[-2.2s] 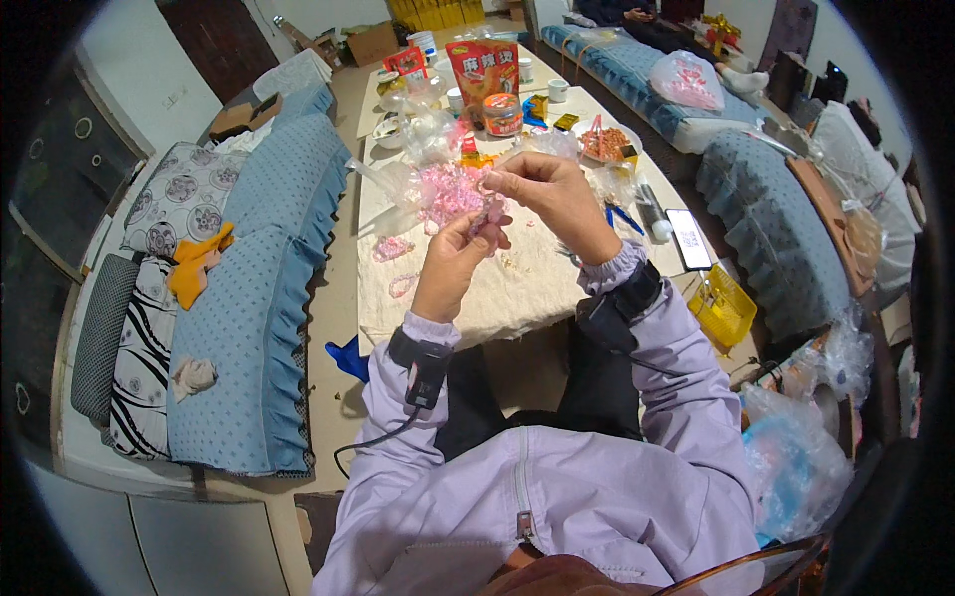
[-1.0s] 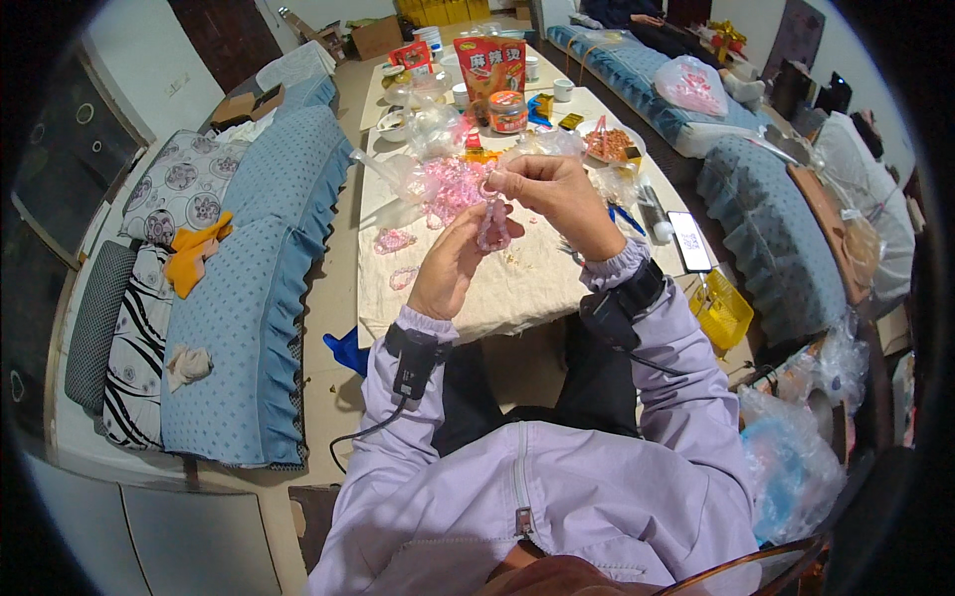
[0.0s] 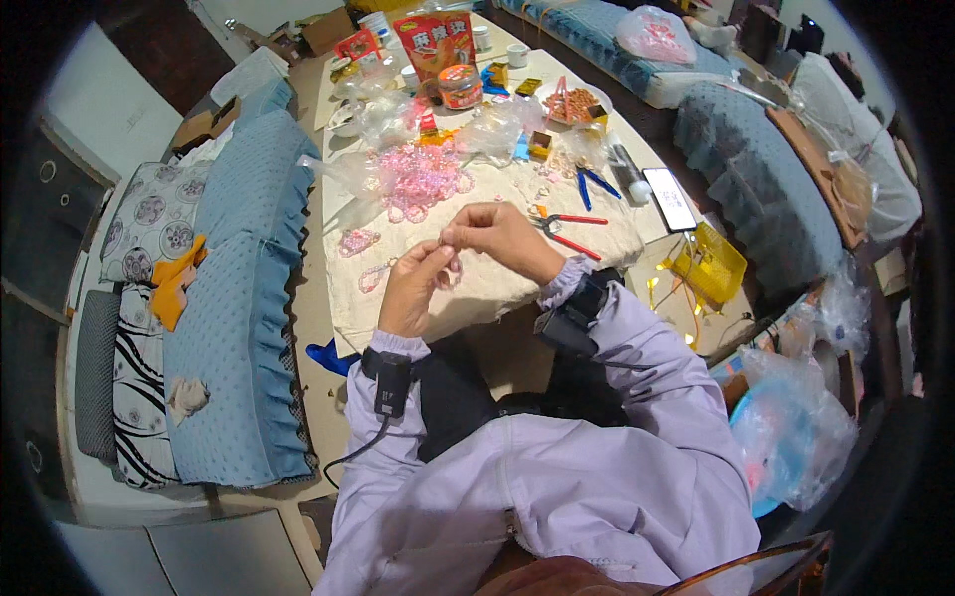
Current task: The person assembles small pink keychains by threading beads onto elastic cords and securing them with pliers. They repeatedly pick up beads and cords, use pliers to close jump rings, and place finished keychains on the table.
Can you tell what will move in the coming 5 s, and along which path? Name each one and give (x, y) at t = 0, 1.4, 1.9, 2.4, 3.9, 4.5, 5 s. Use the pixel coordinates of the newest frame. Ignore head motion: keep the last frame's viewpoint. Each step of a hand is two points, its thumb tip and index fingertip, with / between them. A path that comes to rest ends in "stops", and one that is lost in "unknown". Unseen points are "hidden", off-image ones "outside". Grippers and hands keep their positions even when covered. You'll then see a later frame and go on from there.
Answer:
pink beaded keychain: (449, 270) (464, 295) (477, 297) (469, 296) (463, 304) (446, 300) (429, 252)
red-handled pliers: (564, 229) (564, 229) (564, 229) (557, 233) (511, 276) (511, 266) (557, 231)
left hand: (445, 248)/(452, 248) (460, 266)/(463, 276) (476, 270)/(476, 271) (465, 268)/(465, 269) (446, 274)/(454, 270) (450, 265)/(458, 255) (417, 235)/(426, 225)
right hand: (446, 235)/(451, 244) (474, 270)/(481, 265) (495, 272)/(499, 265) (570, 251)/(582, 223) (526, 298)/(519, 265) (535, 289)/(526, 251) (565, 243)/(567, 212)

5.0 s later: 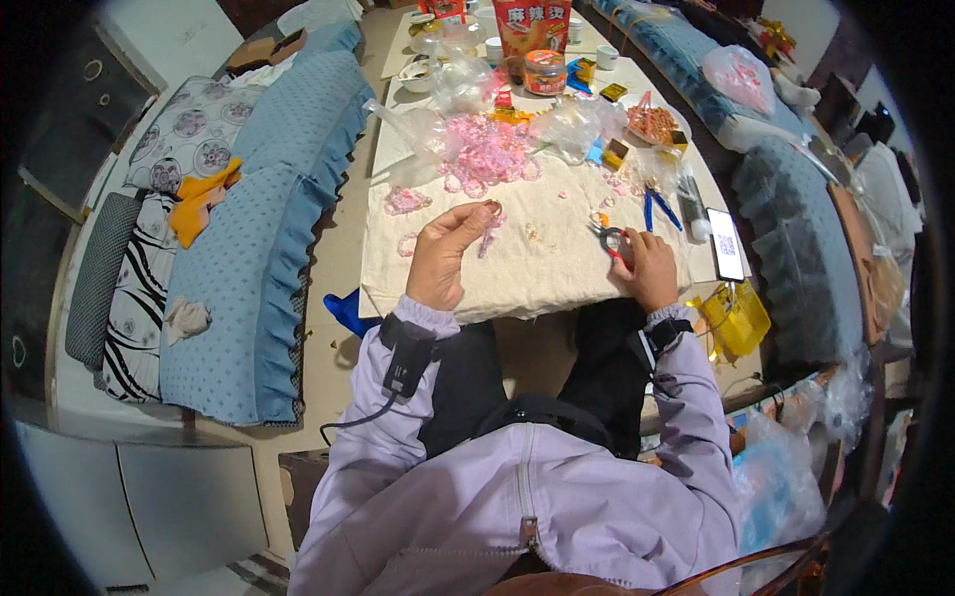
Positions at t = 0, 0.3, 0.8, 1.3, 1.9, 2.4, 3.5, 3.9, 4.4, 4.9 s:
pink beaded keychain: (489, 232) (506, 232) (515, 224) (522, 203) (533, 181) (534, 182) (524, 230) (534, 209) (531, 209) (537, 239)
left hand: (483, 212)/(492, 204) (491, 206)/(498, 200) (494, 186)/(510, 180) (491, 184)/(532, 180) (489, 172)/(551, 174) (531, 216)/(555, 189) (487, 186)/(545, 200) (535, 212)/(550, 212) (526, 213)/(525, 191) (497, 229)/(516, 206)
right hand: (618, 258)/(627, 228) (576, 221)/(574, 203) (516, 185)/(527, 172) (527, 154)/(535, 146) (538, 126)/(544, 121) (540, 118)/(550, 116) (536, 162)/(538, 152) (558, 189)/(558, 168) (553, 201)/(557, 192) (538, 216)/(539, 225)

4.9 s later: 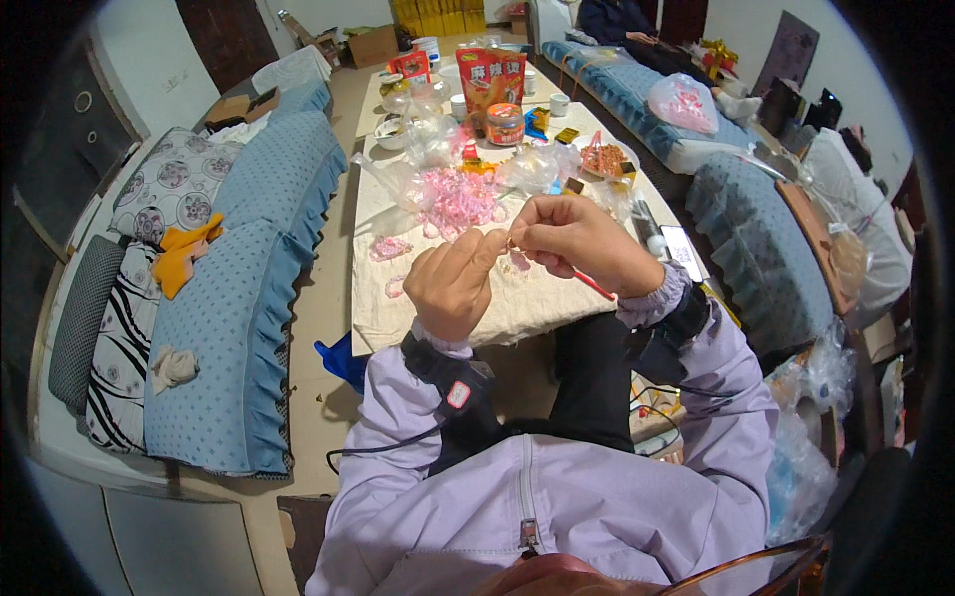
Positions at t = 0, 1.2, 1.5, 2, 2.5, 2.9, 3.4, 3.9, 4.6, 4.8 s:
pink beaded keychain: (516, 256) (512, 226) (505, 221) (521, 218) (525, 206) (527, 203) (521, 205) (524, 209) (524, 203) (521, 218)
left hand: (481, 253)/(497, 230) (505, 228)/(508, 217) (513, 232)/(511, 211) (522, 249)/(509, 205) (506, 240)/(498, 205) (535, 222)/(527, 197) (531, 225)/(523, 201) (526, 227)/(519, 214) (492, 250)/(481, 228) (464, 262)/(460, 249)
right hand: (515, 236)/(517, 244) (521, 201)/(524, 195) (522, 194)/(524, 188) (524, 180)/(528, 172) (529, 170)/(534, 161) (525, 177)/(532, 168) (525, 175)/(532, 166) (523, 172)/(530, 163) (524, 163)/(532, 155) (523, 180)/(528, 175)

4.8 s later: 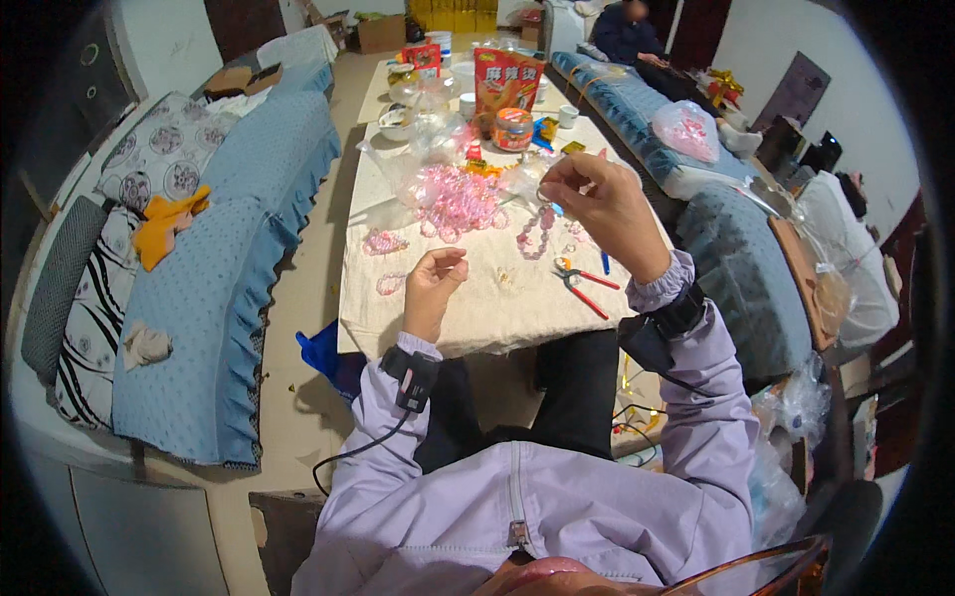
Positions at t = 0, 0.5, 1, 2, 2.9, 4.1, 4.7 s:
pink beaded keychain: (537, 231) (481, 179) hidden hidden hidden hidden hidden
pink beaded keychain: (391, 283) (391, 283) (404, 283) (507, 304) (512, 327) (503, 289) (500, 277)
left hand: (464, 266)/(461, 253) (434, 297)/(434, 290) (403, 294)/(396, 279) (494, 312)/(497, 305) (502, 325)/(503, 314) (493, 274)/(490, 264) (488, 256)/(485, 256)
right hand: (545, 192)/(550, 187) (486, 166)/(488, 163) (569, 276)/(567, 272) (511, 271)/(509, 277) (508, 308)/(510, 299) (505, 265)/(504, 251) (542, 271)/(545, 269)

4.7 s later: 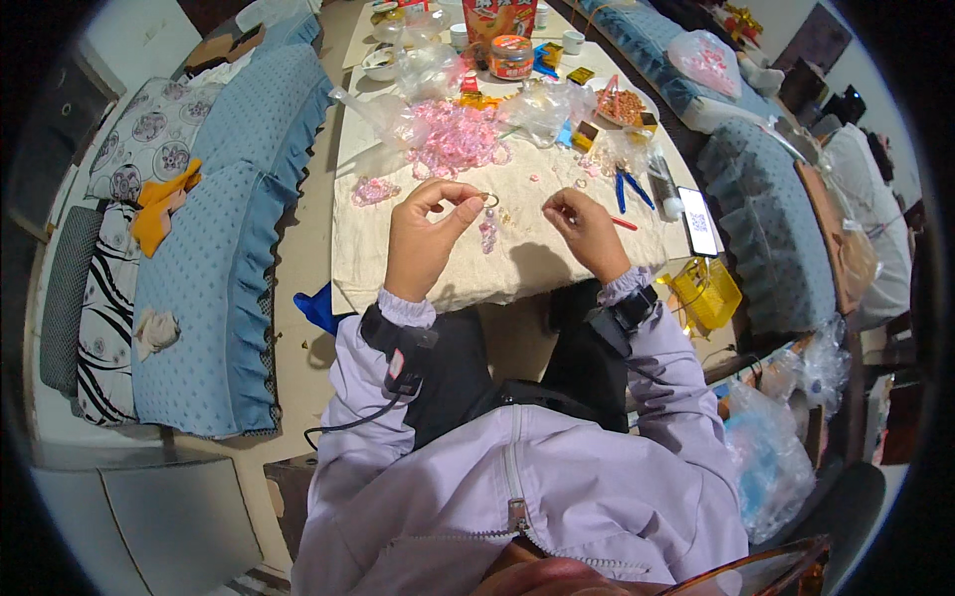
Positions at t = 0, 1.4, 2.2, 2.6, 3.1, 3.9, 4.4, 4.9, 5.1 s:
pink beaded keychain: (489, 228) (473, 248) (492, 229) (494, 237) (495, 234) (490, 236) (500, 238) (496, 240) (491, 251)
left hand: (479, 201)/(476, 201) (469, 216)/(473, 219) (474, 205)/(475, 203) (488, 211)/(482, 207) (495, 209)/(488, 201) (494, 213)/(489, 206) (496, 208)/(488, 199) (485, 210)/(474, 202) (484, 224)/(475, 218)
right hand: (548, 212)/(552, 209) (517, 204)/(519, 202) (501, 198)/(495, 201) (510, 202)/(504, 203) (506, 206)/(503, 209) (505, 211)/(508, 214) (503, 207)/(510, 210) (506, 212)/(505, 212) (499, 229)/(498, 226)

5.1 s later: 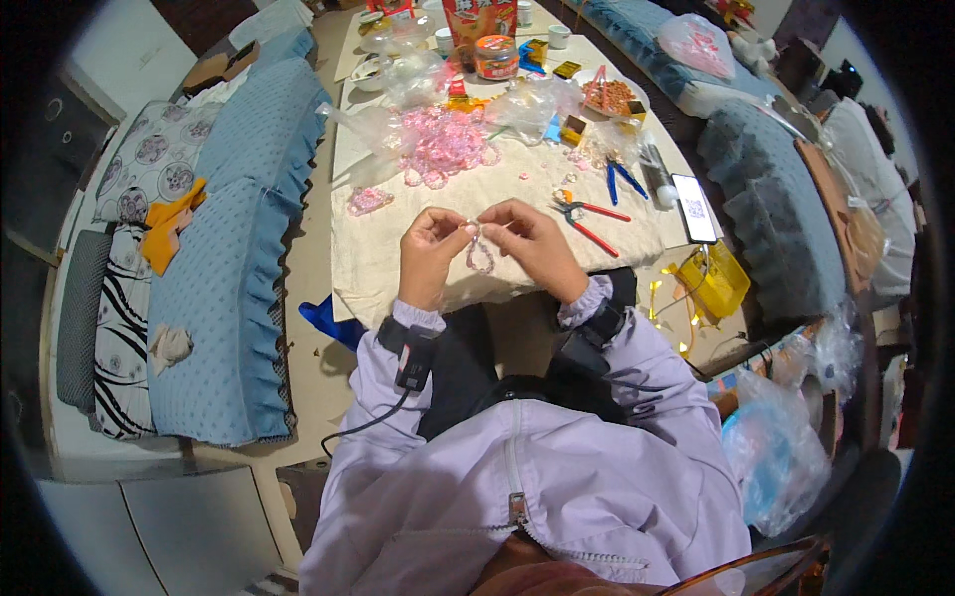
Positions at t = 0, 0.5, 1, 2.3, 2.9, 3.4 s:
pink beaded keychain: (479, 252) (477, 267) (467, 269) (476, 254) (481, 259) (481, 249)
left hand: (471, 226)/(462, 221) (469, 242)/(460, 237) (458, 244)/(450, 239) (471, 231)/(458, 228) (471, 235)/(456, 231) (472, 237)/(468, 230)
right hand: (486, 230)/(485, 227) (508, 226)/(509, 226) (583, 170)/(589, 168) (495, 222)/(488, 218) (492, 231)/(497, 226) (486, 239)/(495, 224)

